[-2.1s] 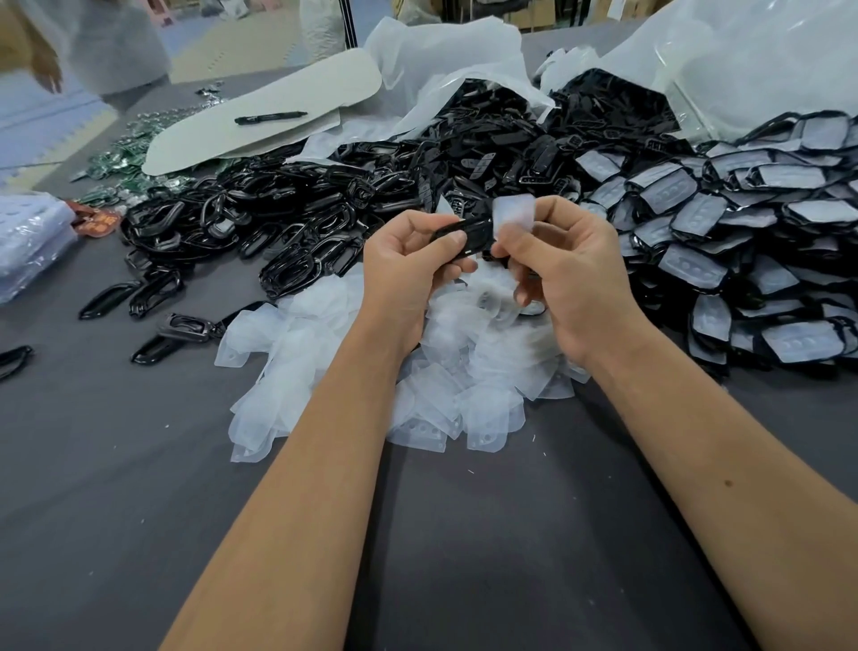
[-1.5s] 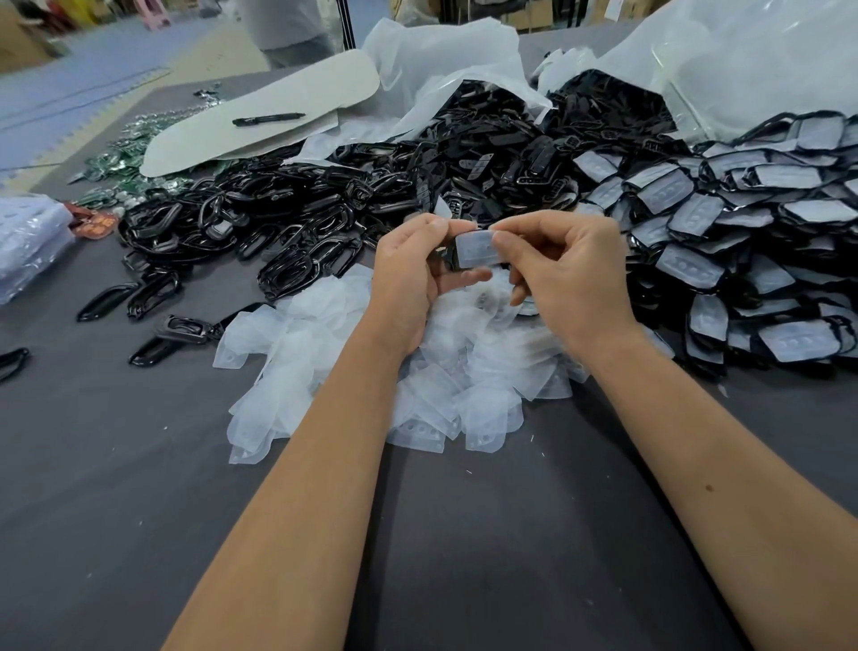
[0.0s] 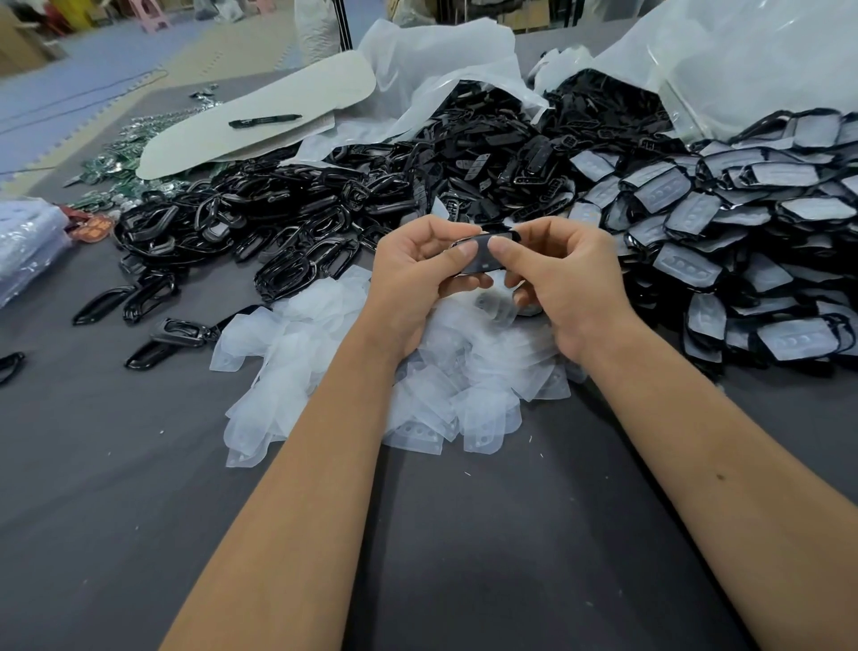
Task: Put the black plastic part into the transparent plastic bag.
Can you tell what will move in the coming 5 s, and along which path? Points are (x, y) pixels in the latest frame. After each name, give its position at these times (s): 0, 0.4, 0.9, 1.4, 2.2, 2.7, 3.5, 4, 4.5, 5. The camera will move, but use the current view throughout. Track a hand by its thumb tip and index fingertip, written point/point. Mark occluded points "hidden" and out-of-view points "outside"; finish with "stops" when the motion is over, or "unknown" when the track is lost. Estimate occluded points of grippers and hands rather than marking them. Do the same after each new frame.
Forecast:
black plastic key fob shell: (481, 252) (483, 255) (481, 253) (479, 257) (485, 227) (476, 231) (482, 242) (503, 221) (717, 152) hidden
left hand: (471, 250)/(475, 240) (474, 254)/(477, 246) (470, 254)/(472, 244) (475, 265)/(473, 247) (459, 231)/(467, 237) (464, 232)/(470, 239) (468, 238)/(478, 249) (490, 214)/(496, 220) (678, 193)/(679, 140) (666, 188)/(658, 166)
right hand: (491, 245)/(505, 248) (502, 250)/(503, 249) (509, 243)/(500, 243) (508, 243)/(503, 244) (493, 241)/(495, 249) (500, 253)/(501, 221) (497, 257)/(500, 221) (520, 237)/(523, 199) (770, 160)/(740, 132) (759, 164)/(707, 148)

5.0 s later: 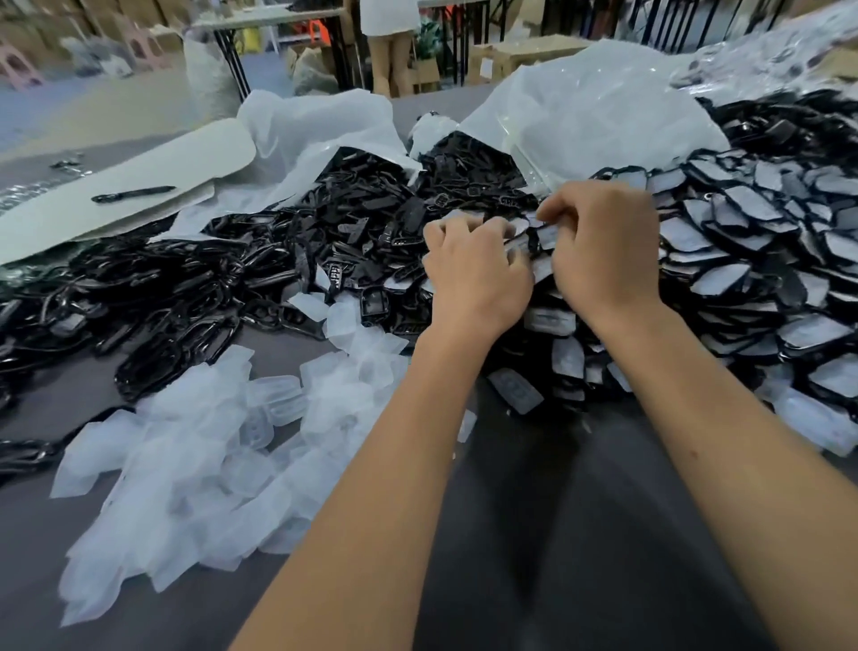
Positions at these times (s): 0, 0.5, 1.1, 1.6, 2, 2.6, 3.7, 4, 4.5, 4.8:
black plastic key fob shell: hidden hidden (318, 332) (251, 307) (281, 313) (318, 319) (346, 321) stops
small black plastic insert: hidden hidden hidden hidden (366, 273) (380, 306) (354, 325) stops
left hand: (517, 244)/(510, 224) (291, 339)/(293, 303) (336, 343)/(309, 328) (252, 313)/(243, 324) (282, 332)/(268, 337) (304, 323)/(320, 314) (328, 336)/(340, 321) (334, 332)/(339, 321) (345, 325)/(332, 326) (349, 327)/(335, 325)
right hand: (583, 221)/(543, 209) (385, 299)/(360, 289) (342, 330)/(327, 313) (345, 287)/(328, 267) (347, 284)/(348, 269) (385, 315)/(382, 291) (360, 317)/(370, 312) (360, 312)/(376, 313) (363, 320)/(375, 315) (359, 314)/(372, 311)

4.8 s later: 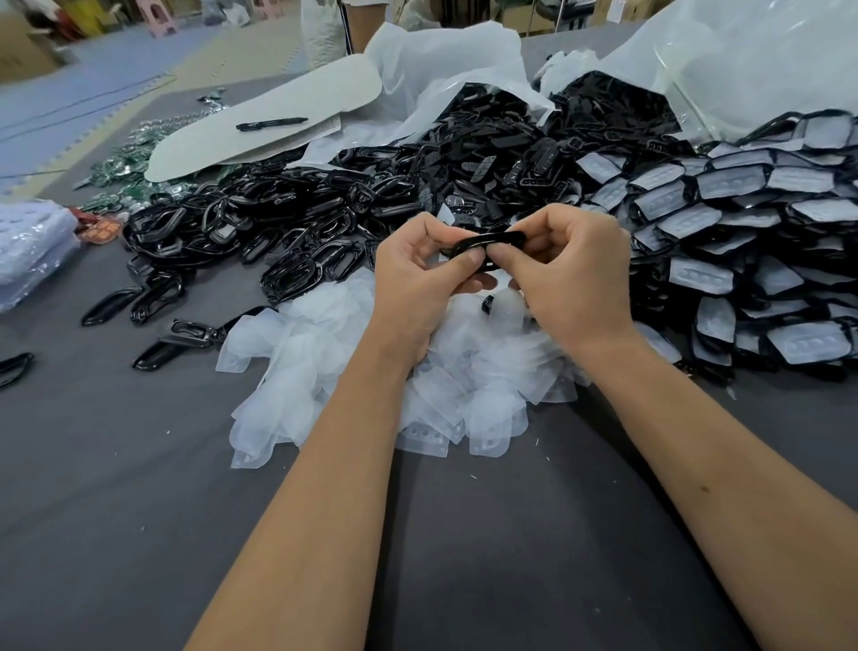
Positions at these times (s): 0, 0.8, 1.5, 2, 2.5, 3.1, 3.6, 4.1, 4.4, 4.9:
black plastic key fob shell: (483, 250) (448, 240) (447, 236) (428, 232) (458, 243) (470, 251) (478, 257) (486, 253) stops
small black plastic insert: (485, 254) (452, 242) (451, 238) (432, 233) (463, 245) hidden hidden hidden hidden hidden
translucent plastic sleeve: hidden hidden (505, 244) (507, 238) (523, 227) (487, 250) (483, 257) (488, 255) (485, 251) (491, 254)
left hand: (480, 258)/(469, 253) (444, 257)/(431, 247) (439, 257)/(436, 235) (423, 250)/(415, 229) (455, 254)/(452, 234) (443, 245)/(474, 236) (475, 259)/(484, 243) (478, 255)/(470, 239) (476, 248)/(471, 234) (479, 248)/(474, 239)
right hand: (493, 245)/(507, 243) (443, 292)/(481, 290) (503, 244)/(498, 230) (491, 250)/(514, 261) (510, 239)/(531, 247) (505, 245)/(507, 232) (502, 244)/(504, 242) (504, 247)/(521, 225) (506, 237)/(513, 228) (509, 245)/(509, 239)

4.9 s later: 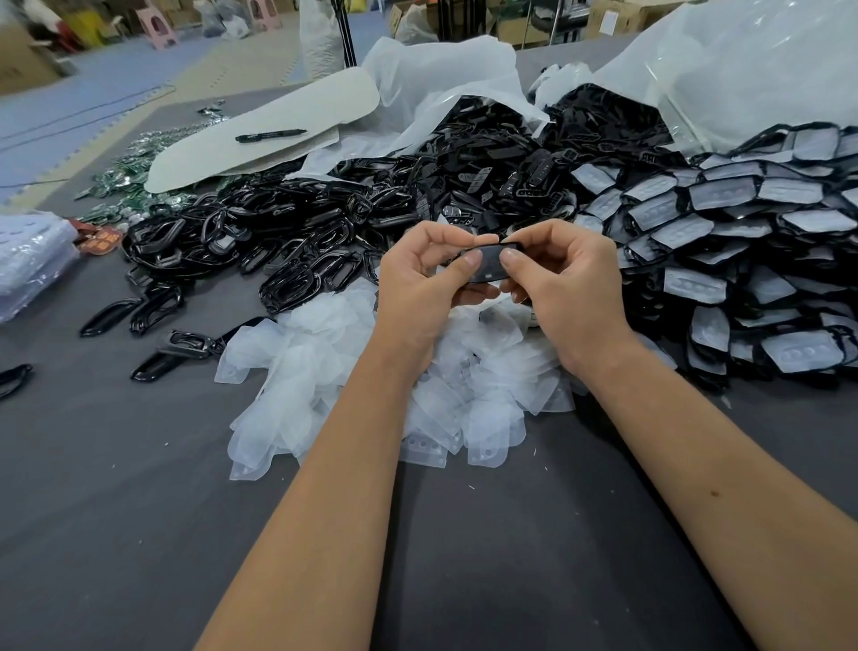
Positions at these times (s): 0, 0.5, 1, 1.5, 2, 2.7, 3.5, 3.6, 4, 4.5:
black plastic key fob shell: (485, 263) (490, 263) (487, 264) (480, 263) (457, 263) (472, 235) (487, 253) (487, 251) (490, 247) (504, 245)
translucent plastic sleeve: (488, 264) (491, 266) (490, 265) (484, 264) (458, 263) hidden hidden hidden hidden hidden
left hand: (476, 259)/(471, 250) (481, 261)/(473, 254) (480, 259)/(477, 255) (478, 261)/(478, 250) (448, 255)/(450, 251) (457, 239)/(464, 245) (474, 248)/(482, 251) (474, 245)/(487, 248) (471, 241)/(489, 239) (482, 248)/(489, 236)
right hand: (505, 256)/(505, 250) (497, 264)/(505, 253) (507, 259)/(503, 254) (510, 260)/(504, 257) (466, 280)/(470, 259) (498, 262)/(493, 233) (499, 257)/(499, 234) (501, 255)/(502, 230) (505, 255)/(505, 222) (516, 254)/(510, 224)

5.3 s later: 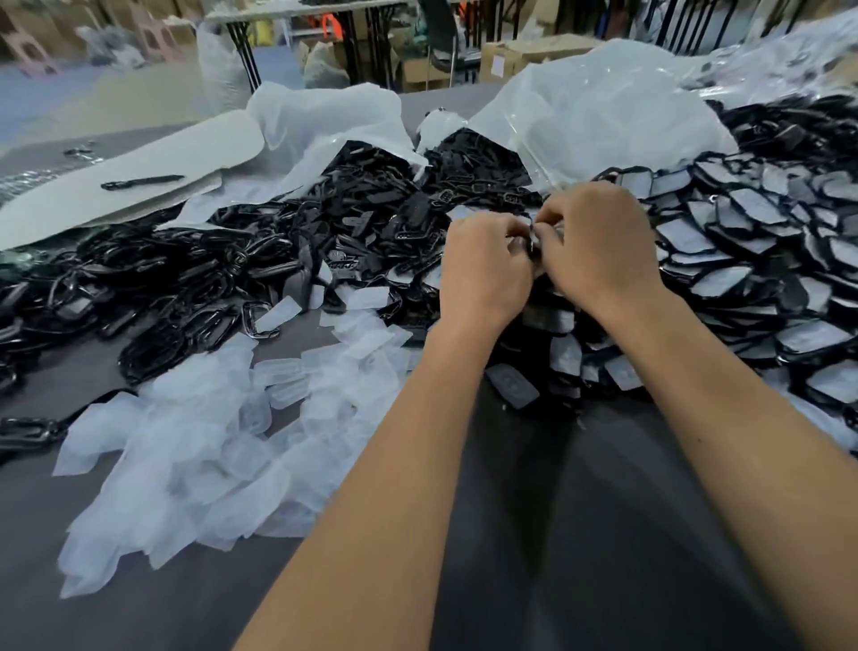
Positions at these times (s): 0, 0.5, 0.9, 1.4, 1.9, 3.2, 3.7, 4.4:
black plastic key fob shell: hidden hidden hidden (272, 296) (276, 280) (355, 290) (363, 291) (366, 304)
small black plastic insert: hidden hidden hidden hidden hidden (402, 271) (396, 283) (370, 305)
left hand: (510, 246)/(526, 246) (229, 319)/(245, 297) (187, 343)/(203, 315) (285, 292)/(288, 284) (273, 275)/(291, 264) (332, 312)/(346, 277) (335, 312)/(344, 287) (350, 311)/(361, 293)
right hand: (544, 217)/(542, 220) (309, 336)/(301, 338) (280, 356)/(263, 364) (361, 279)/(335, 262) (375, 276)/(351, 268) (399, 279)/(396, 272) (393, 295)/(376, 255) (378, 294)/(385, 294)

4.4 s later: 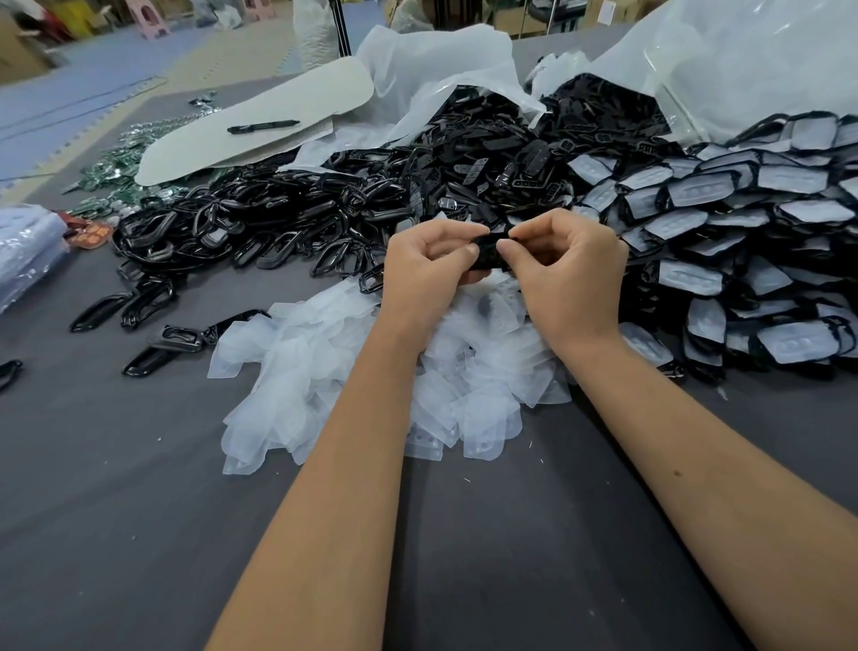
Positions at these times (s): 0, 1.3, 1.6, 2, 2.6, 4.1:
black plastic key fob shell: (488, 250) (490, 248) (488, 249) (484, 248) (441, 233) (462, 242)
small black plastic insert: (492, 251) (492, 251) (489, 251) (487, 251) (447, 234) hidden
translucent plastic sleeve: hidden hidden hidden hidden (475, 264) (502, 227)
left hand: (468, 256)/(483, 238) (481, 258)/(474, 247) (479, 257)/(470, 249) (478, 256)/(470, 245) (444, 238)/(434, 232) (469, 251)/(470, 230)
right hand: (504, 239)/(511, 240) (504, 243)/(513, 244) (502, 237)/(509, 240) (503, 239)/(508, 238) (465, 262)/(479, 265) (521, 222)/(526, 225)

